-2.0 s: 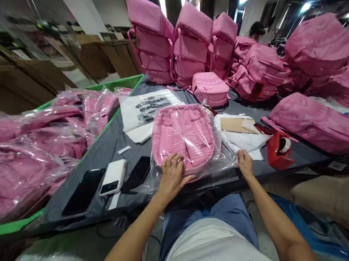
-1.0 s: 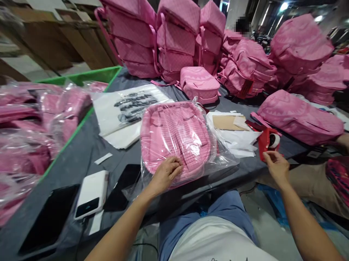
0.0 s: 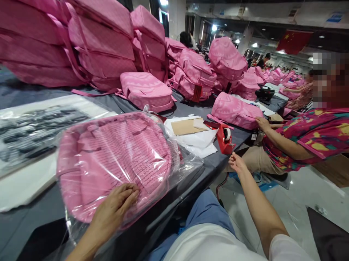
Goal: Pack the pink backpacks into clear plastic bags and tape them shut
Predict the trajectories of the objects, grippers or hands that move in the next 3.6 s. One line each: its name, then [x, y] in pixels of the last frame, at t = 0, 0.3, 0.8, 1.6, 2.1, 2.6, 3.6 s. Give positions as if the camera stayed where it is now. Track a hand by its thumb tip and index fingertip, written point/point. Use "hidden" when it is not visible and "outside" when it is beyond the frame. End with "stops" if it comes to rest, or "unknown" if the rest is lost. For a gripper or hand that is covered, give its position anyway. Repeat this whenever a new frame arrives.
pink backpack in clear plastic bag: [116, 164] [124, 163] [120, 164] [125, 162] [127, 161] [128, 160] [122, 160]
left hand: [140, 192]/[139, 198] [140, 189]/[138, 201] [138, 189]/[135, 203] [101, 214]/[99, 221] stops
right hand: [230, 147]/[235, 155] [188, 162]/[193, 166] [158, 166]/[159, 159] [157, 190]/[163, 175] [229, 138]/[233, 143] [231, 139]/[234, 143] [120, 188]/[121, 180]

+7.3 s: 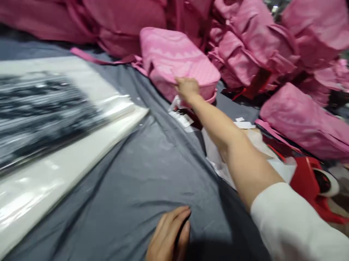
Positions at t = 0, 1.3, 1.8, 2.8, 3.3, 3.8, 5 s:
pink patterned backpack: [177, 64] hidden hidden hidden outside hidden hidden
right hand: [175, 86]/[178, 83] outside unknown

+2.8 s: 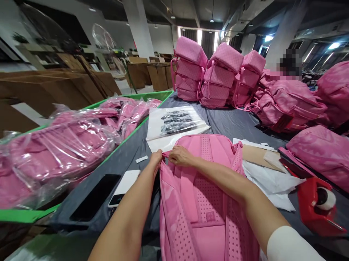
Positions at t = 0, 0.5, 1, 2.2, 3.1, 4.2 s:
pink patterned backpack: [204, 199] [202, 194] [206, 197] [204, 185] [208, 196] [204, 199]
right hand: [169, 159]/[172, 163] [164, 141]/[161, 134] [198, 220]/[194, 220] [253, 146]/[256, 148] [212, 144]/[214, 136] [211, 165]/[214, 157]

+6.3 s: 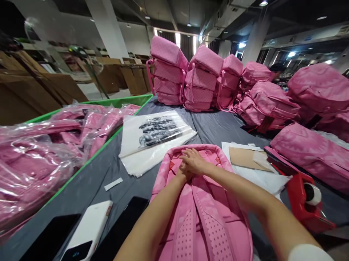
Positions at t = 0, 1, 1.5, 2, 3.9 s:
pink patterned backpack: [201, 207] [198, 202] [195, 198] [200, 209] [194, 194]
left hand: [195, 164]/[199, 156] [201, 220]/[208, 207] [198, 208]/[200, 190] outside/[204, 214] [201, 177]/[195, 160]
right hand: [182, 168]/[179, 161] outside/[195, 253] outside [207, 178]/[203, 175] [169, 120]/[169, 121]

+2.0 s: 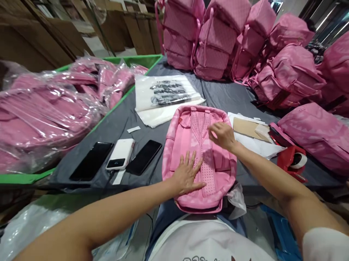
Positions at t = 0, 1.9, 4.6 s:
pink patterned backpack: [200, 156] [196, 149] [203, 164]
clear plastic bag: hidden [165, 90] [204, 149]
left hand: [206, 187]/[202, 160] [204, 136]/[200, 122] [146, 155]/[150, 145]
right hand: [209, 133]/[206, 132] [180, 81]/[180, 82] [248, 172]/[249, 158]

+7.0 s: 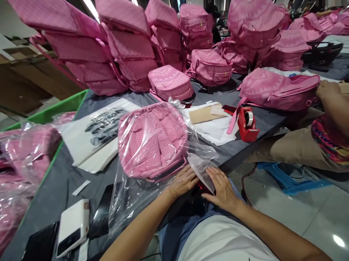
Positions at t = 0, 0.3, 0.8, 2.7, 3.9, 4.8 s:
clear plastic bag: [153, 156] [153, 156] [153, 156] [162, 153] [167, 164] [169, 158]
red tag with white tissue wrap: [201, 174] [205, 175] [206, 183] hidden hidden hidden
right hand: [206, 190]/[204, 173] [214, 194]/[207, 191] [215, 169]/[214, 165] [223, 151]/[224, 153] [228, 159]/[230, 160] [229, 166]/[225, 165]

